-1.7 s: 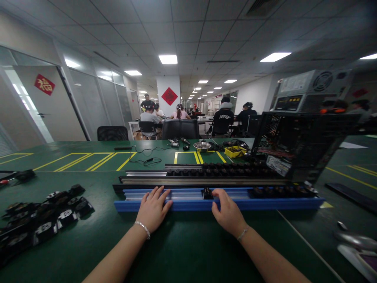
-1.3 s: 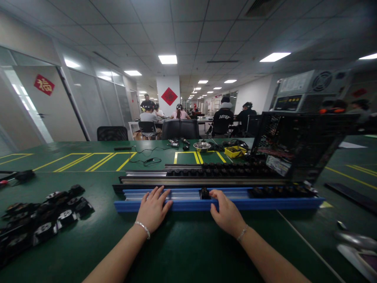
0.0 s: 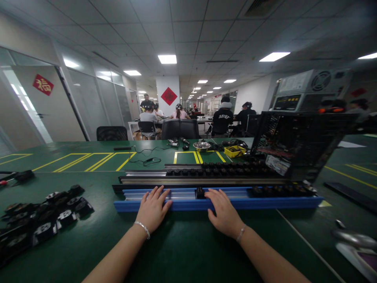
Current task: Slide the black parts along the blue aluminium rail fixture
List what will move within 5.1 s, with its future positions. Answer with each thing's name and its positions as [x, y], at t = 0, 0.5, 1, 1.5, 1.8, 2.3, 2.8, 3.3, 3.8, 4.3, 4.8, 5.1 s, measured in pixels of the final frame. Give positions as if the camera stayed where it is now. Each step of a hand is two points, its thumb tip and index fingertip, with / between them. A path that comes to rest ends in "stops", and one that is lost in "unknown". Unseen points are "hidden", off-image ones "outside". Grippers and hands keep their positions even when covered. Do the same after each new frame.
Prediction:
black plastic part with metal face: [200, 193] [199, 193] [197, 193] [195, 192] [194, 193] [192, 193] [190, 193] [188, 193] [184, 192] [181, 193] [178, 192] [176, 192]
left hand: [170, 201]/[170, 190] [171, 205]/[173, 192] [173, 217]/[184, 198] stops
right hand: [212, 210]/[204, 197] [211, 211]/[203, 197] [208, 213]/[200, 198] [207, 214]/[198, 199] [206, 215]/[197, 199] [205, 218]/[194, 200] [203, 219]/[193, 201] [203, 219]/[192, 200] [212, 208]/[204, 192] stops

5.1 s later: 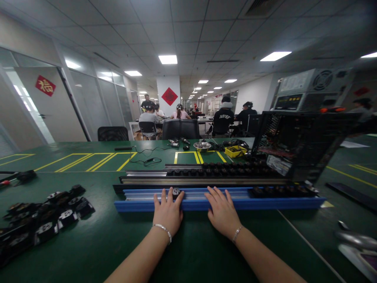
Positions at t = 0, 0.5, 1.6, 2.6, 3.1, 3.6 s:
black plastic part with metal face: [176, 193] [172, 192] [167, 193] [161, 193] [158, 193] [156, 193]
left hand: [180, 210]/[183, 192] [178, 211]/[179, 192] [174, 210]/[173, 191] [171, 208]/[167, 191] [168, 206]/[164, 191] [166, 205]/[162, 192]

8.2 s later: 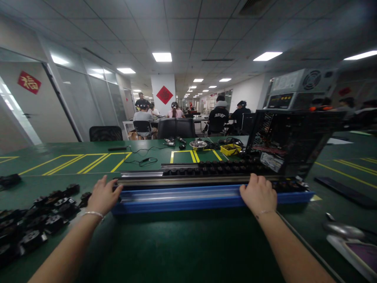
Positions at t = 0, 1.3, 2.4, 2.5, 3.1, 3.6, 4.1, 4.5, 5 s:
black plastic part: hidden [245, 188] [240, 189] [239, 189] [236, 189] [233, 190] [229, 191] [227, 191] [225, 192]
left hand: [127, 188]/[123, 183] [184, 211]/[181, 200] stops
right hand: [246, 184]/[251, 179] [241, 188]/[248, 190] [235, 189]/[241, 191] [234, 189]/[241, 191] [231, 189]/[237, 191] [227, 189]/[233, 190] [223, 191]/[230, 191] [222, 191]/[228, 191] [222, 192]/[226, 191]

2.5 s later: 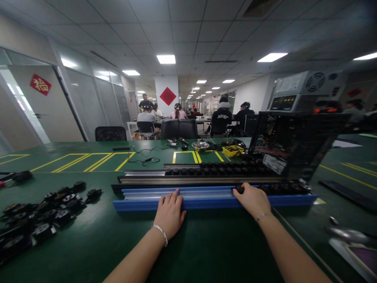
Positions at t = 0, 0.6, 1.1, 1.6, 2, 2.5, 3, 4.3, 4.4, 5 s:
black plastic part: [240, 189] [237, 189] [234, 190] [230, 191] [228, 192] [226, 192] [224, 192] [220, 192] stops
right hand: [235, 189]/[242, 192] [232, 189]/[238, 192] [228, 189]/[234, 190] [224, 191]/[231, 192] [223, 191]/[229, 192] [223, 192]/[227, 192] [222, 192]/[225, 191] [219, 194]/[220, 190] stops

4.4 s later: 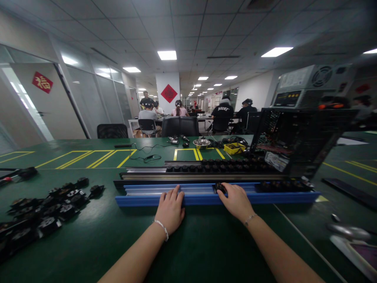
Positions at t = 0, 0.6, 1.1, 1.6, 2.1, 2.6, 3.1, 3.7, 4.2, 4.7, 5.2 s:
black plastic part: [220, 188] [219, 188] [218, 188] [216, 188] [215, 188] [213, 188] [211, 188] [209, 188] [208, 188] stops
right hand: [219, 190]/[220, 187] [219, 190]/[220, 186] [219, 190]/[219, 185] [218, 191]/[218, 184] [217, 192]/[217, 185] [217, 192]/[216, 185] [215, 193]/[215, 187] [214, 195]/[213, 189] [213, 196]/[212, 189] [212, 198]/[209, 189] [210, 200]/[209, 189]

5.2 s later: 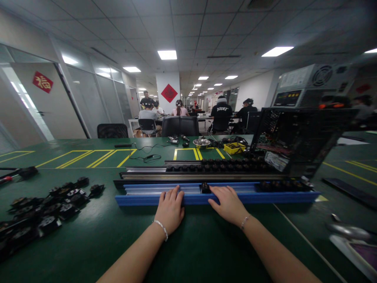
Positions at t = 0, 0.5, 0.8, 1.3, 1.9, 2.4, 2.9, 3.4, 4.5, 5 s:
black plastic part: [204, 188] [203, 188] [203, 188] [202, 188] [201, 188] [198, 188] [196, 188] [195, 188] [191, 188] [189, 188]
right hand: [210, 199]/[209, 188] [208, 202]/[206, 188] [207, 203]/[206, 188] [207, 203]/[205, 188] [207, 203]/[206, 190] [207, 204]/[203, 190] [206, 206]/[202, 191] stops

